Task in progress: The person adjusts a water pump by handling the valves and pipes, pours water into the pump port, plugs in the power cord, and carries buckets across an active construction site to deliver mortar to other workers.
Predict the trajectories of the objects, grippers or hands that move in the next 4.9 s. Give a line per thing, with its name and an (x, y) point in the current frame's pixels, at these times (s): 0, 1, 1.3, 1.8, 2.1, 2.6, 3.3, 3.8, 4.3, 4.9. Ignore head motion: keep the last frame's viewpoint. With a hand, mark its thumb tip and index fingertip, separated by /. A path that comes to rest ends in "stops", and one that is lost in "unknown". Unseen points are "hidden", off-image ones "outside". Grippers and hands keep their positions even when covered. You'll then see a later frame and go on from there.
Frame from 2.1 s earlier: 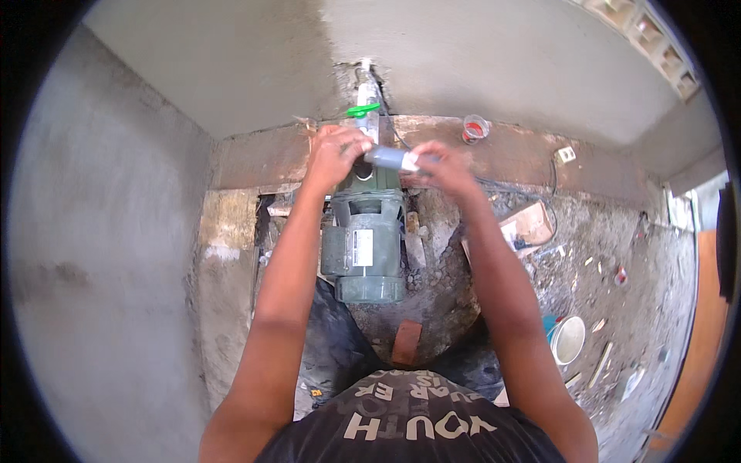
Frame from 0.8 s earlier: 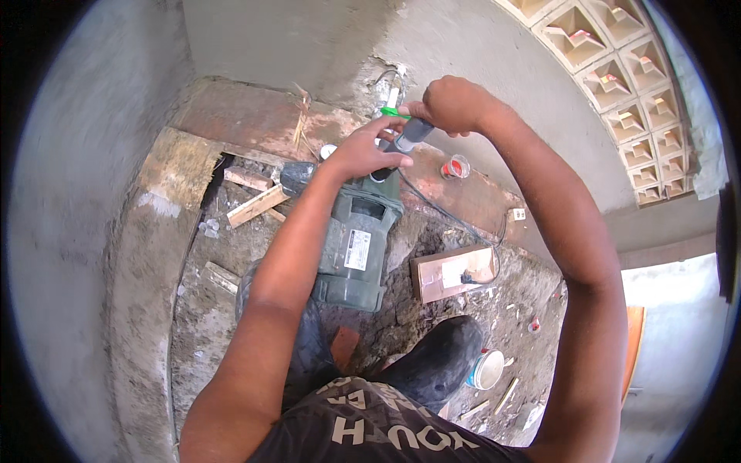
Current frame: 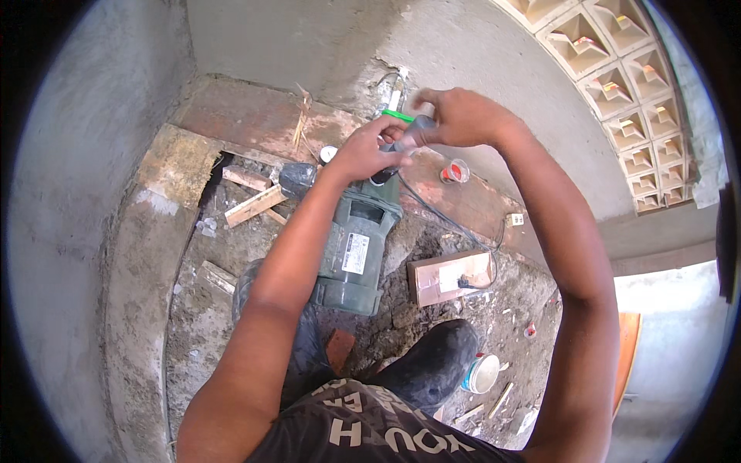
grey capped PVC pipe fitting: (411, 138) (398, 147) (401, 148) (400, 148) (398, 150) (398, 148) (410, 149) (392, 135) (391, 141) (387, 141)
black power plug with cord: (465, 282) (465, 282) (465, 282) (465, 282) (465, 282) (465, 282) (465, 282) (465, 282) (460, 283) (532, 245)
left hand: (405, 165)/(404, 125) (345, 100)/(338, 84) (350, 102)/(345, 88) (350, 102)/(347, 89) (364, 111)/(365, 96) (360, 111)/(362, 98) (396, 133)/(390, 105) (417, 123)/(392, 120) (396, 116)/(384, 120) (491, 79)/(532, 84)
right hand: (408, 122)/(438, 122) (406, 133)/(432, 124) (409, 131)/(441, 127) (405, 126)/(440, 125) (404, 130)/(438, 125) (403, 131)/(436, 126) (439, 151)/(452, 130) (447, 351)/(475, 333) (461, 292)/(464, 285) (531, 247)/(528, 253)

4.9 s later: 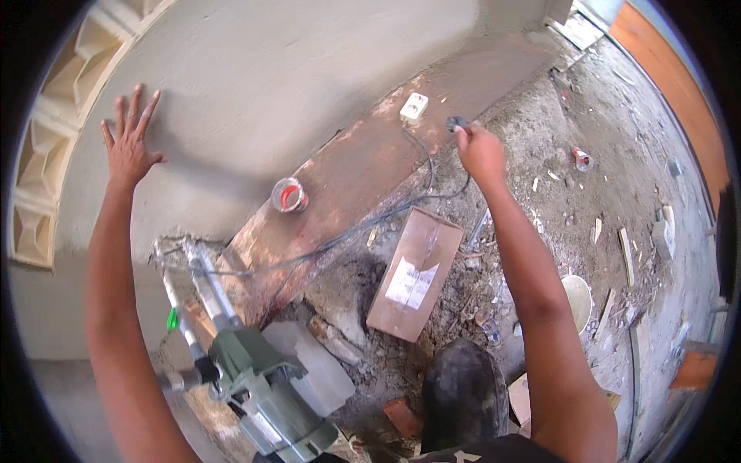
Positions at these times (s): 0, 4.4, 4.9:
black power plug with cord: (456, 124) (426, 113) (426, 113)
right hand: (459, 127)/(468, 132) (444, 114)/(456, 104) (458, 456)/(435, 431)

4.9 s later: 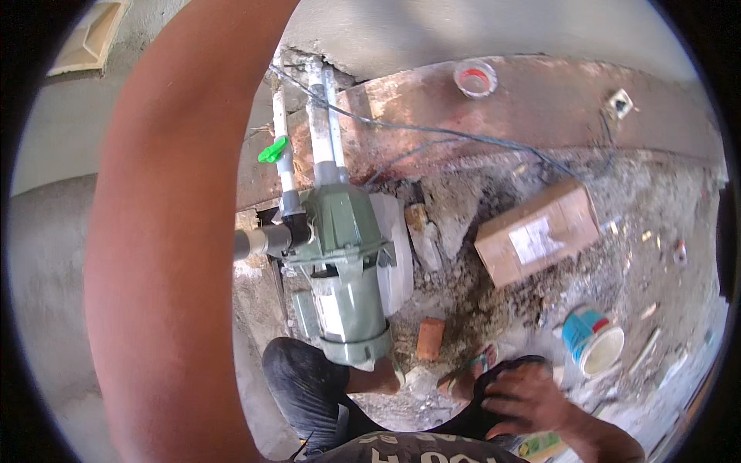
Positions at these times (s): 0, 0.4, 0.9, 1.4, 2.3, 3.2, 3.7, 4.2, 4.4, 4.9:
green valve handle: (273, 150) (273, 150) (273, 150) (285, 141) (285, 128) (266, 153) (323, 180) (323, 180) (323, 180) hidden
small blue and white bucket: (593, 340) (593, 340) (593, 340) (593, 340) (593, 340) (593, 340) (593, 340) (588, 325) (590, 343) (625, 394)
right hand: (496, 422)/(498, 393) outside outside (530, 368)/(537, 364) (466, 388)/(470, 386) outside outside outside outside (484, 452)/(482, 444)

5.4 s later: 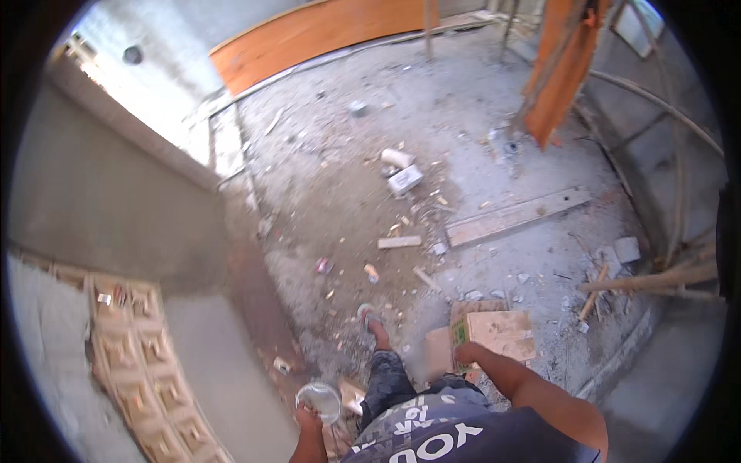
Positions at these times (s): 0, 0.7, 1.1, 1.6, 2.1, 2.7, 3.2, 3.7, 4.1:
small blue and white bucket: (317, 404) (289, 233) (322, 108) (391, 113) (306, 90) (243, 80) (190, 96) (175, 113) (162, 138)
left hand: (299, 401)/(303, 401) (284, 231)/(286, 235) (308, 111)/(308, 116) (292, 118)/(288, 130) (244, 92)/(246, 99) (204, 114)/(198, 127) (162, 132)/(161, 145) (133, 138)/(137, 143) (131, 193)/(132, 198)
right hand: (454, 360)/(457, 357) (347, 206)/(350, 203) (323, 129)/(328, 124) (388, 116)/(397, 121) (360, 90)/(368, 94) (244, 82)/(250, 79) (191, 86)/(194, 83) (174, 111)/(178, 108) (162, 138)/(167, 137)

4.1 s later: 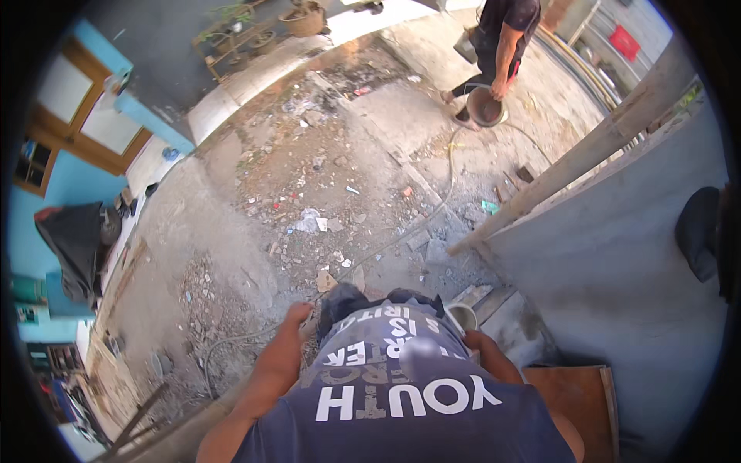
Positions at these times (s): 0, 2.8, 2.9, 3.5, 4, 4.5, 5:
small blue and white bucket: (460, 318) (610, 179) (614, 176) (635, 200) (662, 227) (672, 262) (677, 292)
left hand: (313, 307)/(309, 306) (648, 57)/(654, 57) (664, 86)/(668, 90) (627, 131)/(627, 133) (681, 210)/(679, 212) (676, 222)/(674, 223) (680, 239)/(679, 237)
right hand: (455, 338)/(461, 337) (608, 173)/(603, 178) (614, 174)/(609, 177) (637, 198)/(632, 200) (663, 224)/(660, 224) (673, 249)/(670, 250) (679, 289)/(676, 290)

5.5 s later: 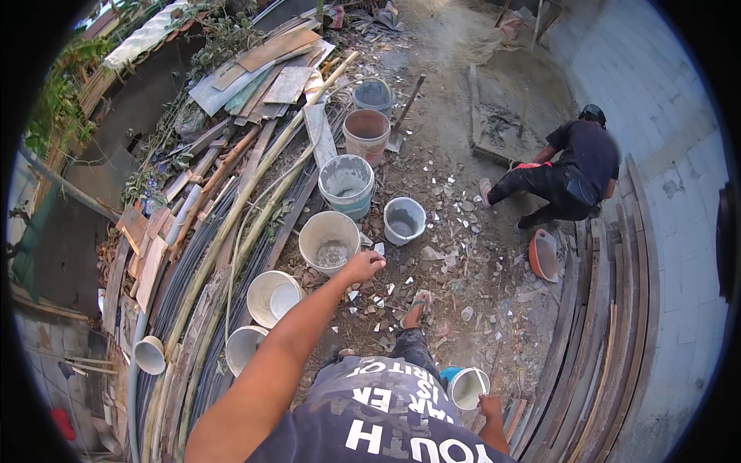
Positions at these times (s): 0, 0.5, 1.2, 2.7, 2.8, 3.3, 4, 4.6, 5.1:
small blue and white bucket: (465, 387) (503, 306) (475, 143) (486, 107) (489, 108) (485, 103) (452, 67) (434, 58) (407, 95)
left hand: (383, 264)/(382, 261) (371, 294)/(366, 295) (421, 135)/(418, 141) (443, 82)/(434, 82) (443, 74)/(431, 74) (509, 43)/(511, 45) (474, 50)/(476, 55) (442, 56)/(442, 62) (417, 89)/(417, 94)
right hand: (481, 396)/(480, 404) (499, 316)/(503, 324) (486, 151)/(490, 155) (492, 105)/(491, 114) (497, 106)/(497, 118) (495, 105)/(493, 113) (456, 62)/(453, 66) (441, 43)/(442, 46) (357, 94)/(347, 98)

